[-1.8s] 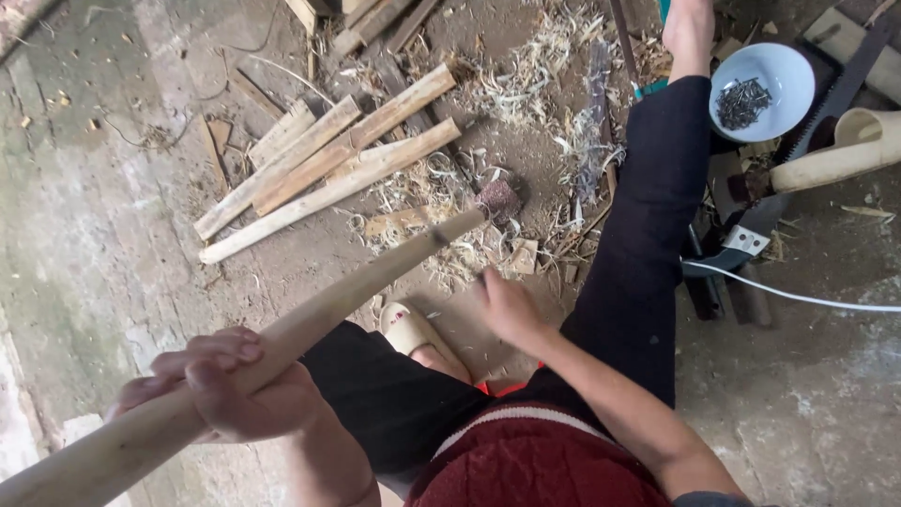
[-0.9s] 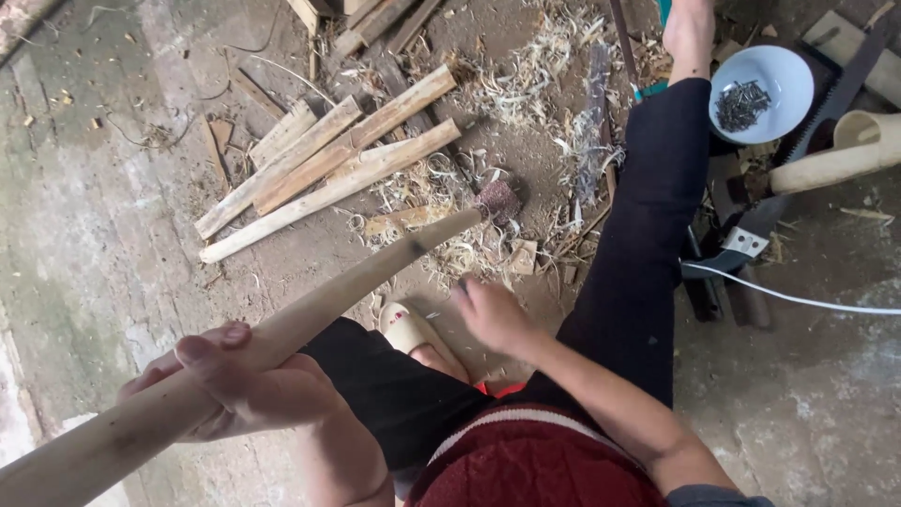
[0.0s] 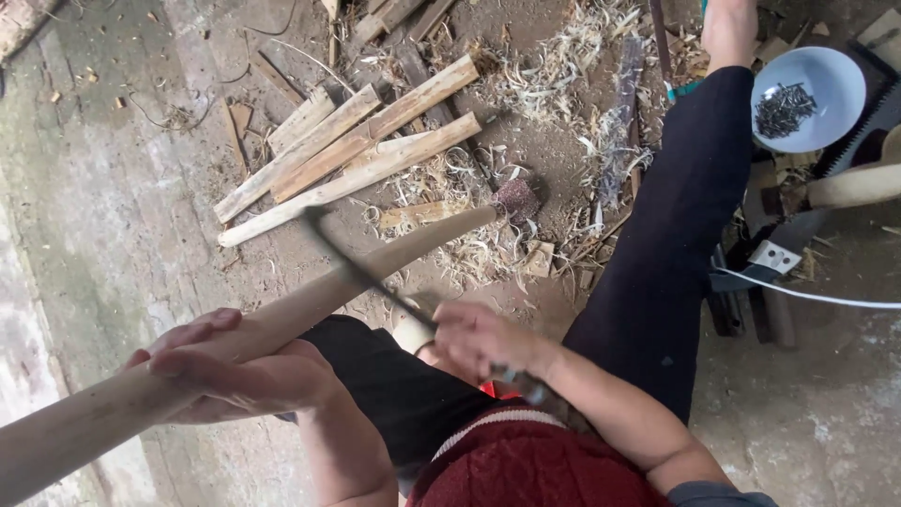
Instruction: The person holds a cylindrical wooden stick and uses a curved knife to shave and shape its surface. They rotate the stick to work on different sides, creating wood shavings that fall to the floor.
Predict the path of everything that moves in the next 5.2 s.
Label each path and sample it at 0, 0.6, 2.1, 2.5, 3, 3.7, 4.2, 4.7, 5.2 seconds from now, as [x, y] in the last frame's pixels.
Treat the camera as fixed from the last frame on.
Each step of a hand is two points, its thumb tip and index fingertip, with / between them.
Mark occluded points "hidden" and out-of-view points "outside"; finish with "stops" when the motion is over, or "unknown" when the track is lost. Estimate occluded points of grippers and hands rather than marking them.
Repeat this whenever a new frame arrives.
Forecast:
long round wooden stick: [293, 314] [288, 303] [274, 304] [274, 303] [276, 294] [271, 312] stops
curved hooked knife: [424, 318] [473, 272] [426, 305] [440, 294] [433, 299] [433, 299] [428, 301] [407, 332] [420, 314]
left hand: [159, 370]/[121, 356] [115, 341]/[97, 358] [102, 349]/[61, 371] [91, 344]/[65, 370] [94, 333]/[53, 358] [125, 350]/[71, 375] [121, 334]/[66, 360] [121, 338]/[71, 364] [139, 332]/[72, 362]
right hand: [441, 341]/[436, 349] [476, 278]/[472, 281] [435, 317]/[418, 315] [443, 302]/[434, 299] [437, 312]/[424, 305] [440, 313]/[442, 318] [431, 315]/[432, 318] [409, 355]/[415, 352] [432, 326]/[422, 323]

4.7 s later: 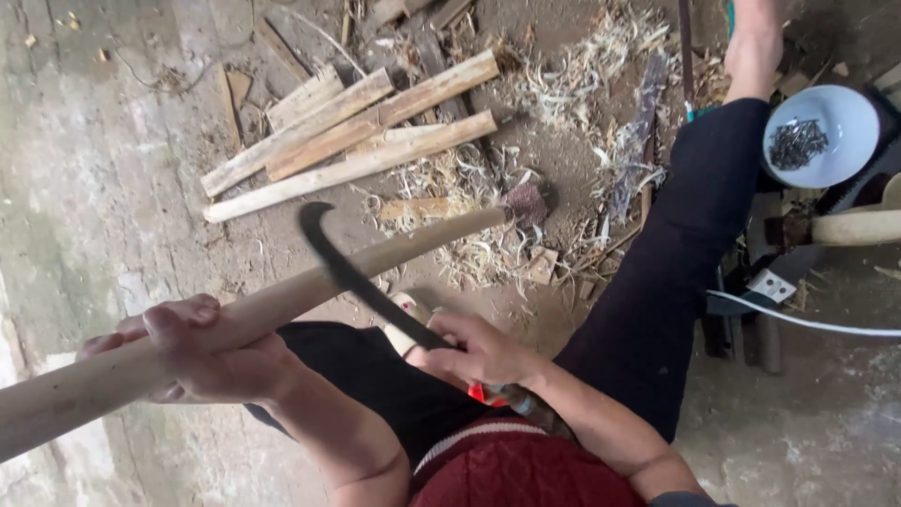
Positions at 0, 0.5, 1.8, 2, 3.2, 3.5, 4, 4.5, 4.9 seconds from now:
curved hooked knife: [425, 335] [437, 317] [470, 290] [476, 289] [470, 298] [479, 288] [496, 284] [474, 290] [493, 283]
left hand: [144, 317]/[89, 340] [162, 313]/[90, 338] [151, 303]/[96, 328] [142, 299]/[94, 327] [138, 282]/[68, 317] [141, 282]/[75, 313] [137, 295]/[88, 320] stops
right hand: [427, 359]/[430, 355] [449, 331]/[437, 327] [472, 297]/[466, 294] [474, 299]/[472, 295] [467, 307]/[469, 306] [476, 297]/[482, 301] [487, 290]/[488, 290] [474, 305]/[476, 301] [493, 286]/[489, 281]

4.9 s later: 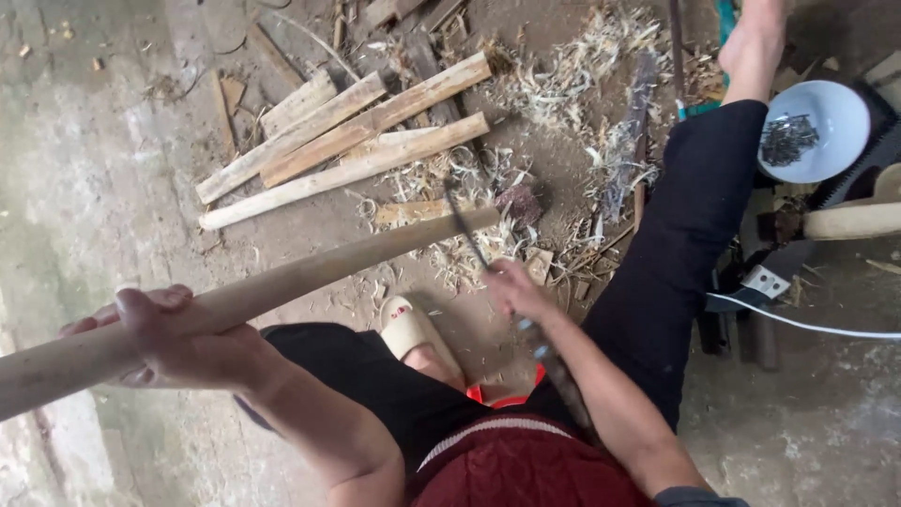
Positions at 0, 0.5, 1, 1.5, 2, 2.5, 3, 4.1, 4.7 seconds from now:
curved hooked knife: [489, 269] [472, 289] [440, 312] [431, 329] [425, 337] [439, 310] [423, 336] [440, 313] [467, 282]
left hand: [119, 295]/[59, 320] [134, 293]/[74, 322] [123, 305]/[61, 340] [140, 299]/[81, 335] [157, 294]/[91, 333] [109, 293]/[51, 330] [137, 297]/[66, 336] [162, 288]/[89, 318] [154, 296]/[84, 314]
right hand: [488, 272]/[485, 266] [470, 301]/[468, 294] [445, 338]/[435, 326] [446, 362]/[445, 351] [444, 374]/[437, 358] [450, 334]/[449, 330] [436, 369]/[430, 352] [446, 339]/[443, 332] [475, 302]/[460, 288]

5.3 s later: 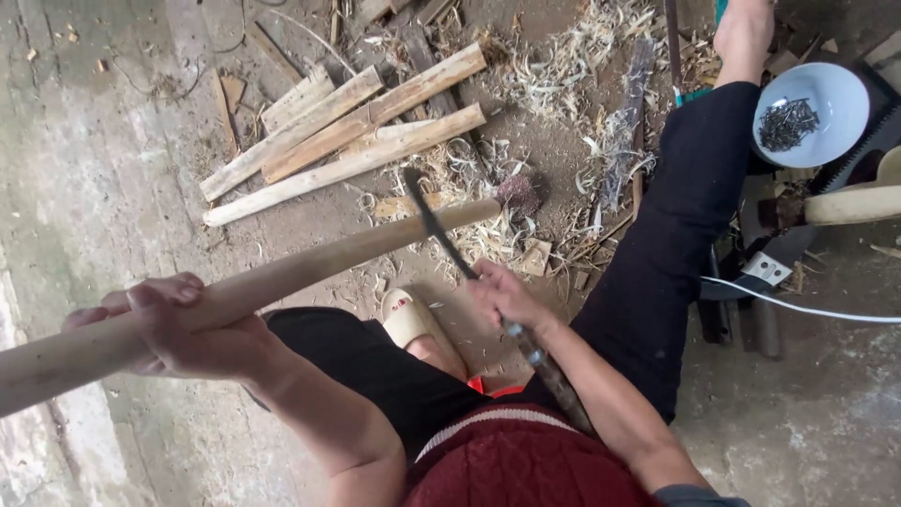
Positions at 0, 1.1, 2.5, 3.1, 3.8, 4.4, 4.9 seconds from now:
long round wooden stick: [287, 275] [287, 270] [273, 281] [268, 283] [259, 288] stops
curved hooked knife: [470, 275] [490, 255] [427, 284] [461, 254] [421, 299] [467, 256] [486, 242]
left hand: [129, 291]/[72, 310] [98, 297]/[46, 323] [93, 365]/[85, 340] [99, 339]/[74, 331] [83, 341]/[62, 342] [95, 325]/[85, 334] [85, 331]/[82, 330]
right hand: [471, 286]/[476, 284] [486, 260]/[485, 261] [437, 289]/[443, 303] [463, 263]/[457, 261] [428, 311]/[403, 285] [466, 260]/[471, 248] [484, 249]/[486, 254]

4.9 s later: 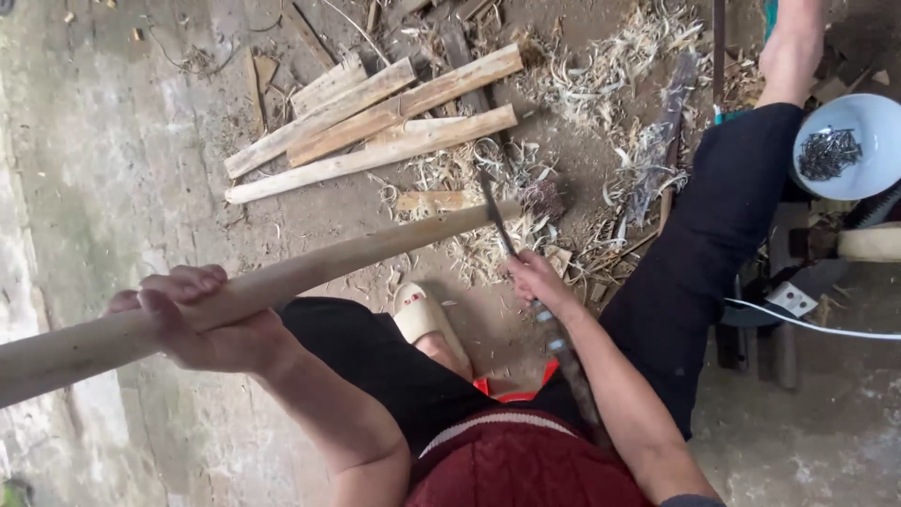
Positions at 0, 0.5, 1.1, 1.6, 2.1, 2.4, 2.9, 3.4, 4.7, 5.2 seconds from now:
long round wooden stick: [298, 275] [292, 279] [296, 267] [302, 262] [308, 268] [317, 261] [311, 270] [305, 276] [316, 273] [313, 273]
curved hooked knife: [512, 255] [505, 259] [460, 296] [488, 267] [523, 259] [502, 260] [478, 281] [473, 288] [457, 314] [495, 272]
left hand: [139, 299]/[134, 298] [146, 294]/[128, 296] [125, 311]/[114, 307] [134, 288]/[129, 285] [154, 291]/[139, 292] [145, 301]/[133, 295] [141, 303]/[136, 295] [145, 309]/[128, 306] [155, 307]/[142, 301] [155, 309]/[140, 307]
right hand: [510, 261]/[511, 267] [500, 265]/[499, 263] [461, 309]/[452, 309] [489, 278]/[480, 267] [513, 265]/[512, 267] [501, 278]/[496, 254] [481, 294]/[480, 298] [471, 298]/[474, 302] [458, 335]/[454, 326] [495, 284]/[494, 279]

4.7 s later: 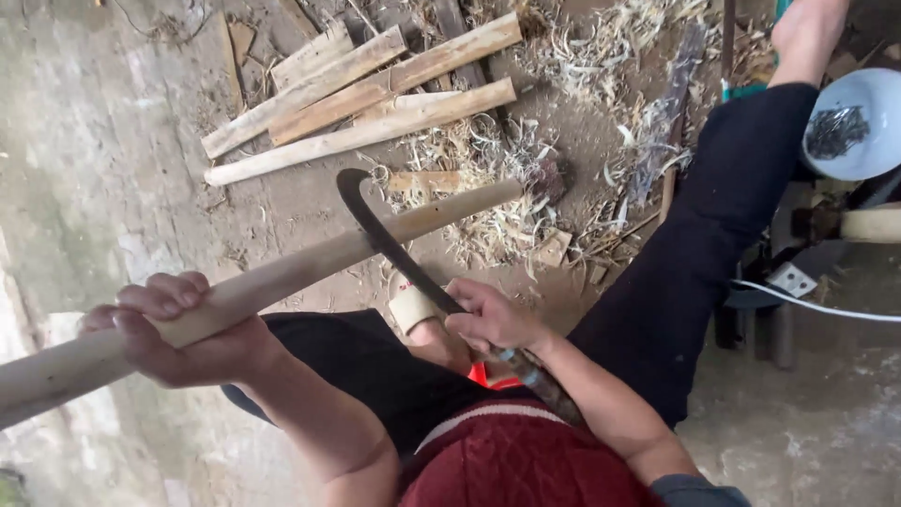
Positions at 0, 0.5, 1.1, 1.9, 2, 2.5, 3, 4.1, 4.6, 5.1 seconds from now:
long round wooden stick: [297, 270] [294, 271] [295, 261] [298, 251] [295, 249] [293, 256] [296, 259] [293, 253] [295, 252] [299, 246]
curved hooked knife: [449, 304] [487, 258] [461, 290] [463, 288] [497, 253] [495, 256] [493, 261] [486, 263] [489, 265] [460, 280]
left hand: [119, 317]/[104, 312] [120, 320]/[102, 318] [108, 305]/[98, 304] [95, 294]/[83, 290] [96, 292]/[90, 292] [97, 305]/[91, 291] [108, 299]/[99, 294] [106, 279]/[110, 282] [113, 273]/[106, 271] [98, 279]/[107, 280]
right hand: [451, 326]/[447, 316] [487, 271]/[487, 265] [460, 306]/[456, 298] [466, 306]/[463, 299] [500, 271]/[491, 242] [495, 268]/[489, 259] [490, 270]/[492, 267] [487, 277]/[483, 265] [488, 278]/[486, 268] [462, 295]/[454, 286]

